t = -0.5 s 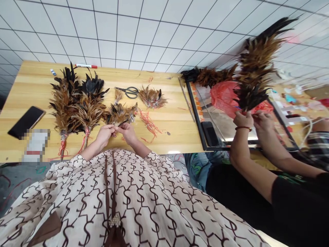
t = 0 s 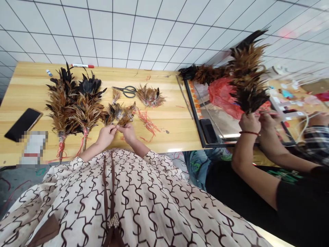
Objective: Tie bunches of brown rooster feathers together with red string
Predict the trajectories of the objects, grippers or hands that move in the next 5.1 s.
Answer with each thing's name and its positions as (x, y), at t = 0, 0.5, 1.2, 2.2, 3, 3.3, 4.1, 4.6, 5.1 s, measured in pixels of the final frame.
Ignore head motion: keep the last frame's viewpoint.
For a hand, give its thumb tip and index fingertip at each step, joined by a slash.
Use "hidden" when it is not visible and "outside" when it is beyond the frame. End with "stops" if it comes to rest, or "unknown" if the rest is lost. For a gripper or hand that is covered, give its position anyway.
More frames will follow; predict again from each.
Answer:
small bunch of brown feathers: (121, 118) (121, 117) (119, 117) (113, 114) stops
left hand: (116, 129)/(116, 133) (116, 129)/(119, 129) (112, 128)/(113, 130) (115, 123)/(112, 126) (114, 122)/(112, 124) (113, 121)/(111, 123) (111, 121)/(109, 123) (115, 123)/(112, 124) (115, 124)/(112, 125)
right hand: (114, 124)/(118, 129) (114, 123)/(122, 129) (124, 115)/(127, 119) (127, 127)/(129, 128) (127, 126)/(128, 126) (134, 128)/(131, 129) (121, 126)/(118, 129) (127, 129)/(123, 121) (117, 123)/(118, 127)

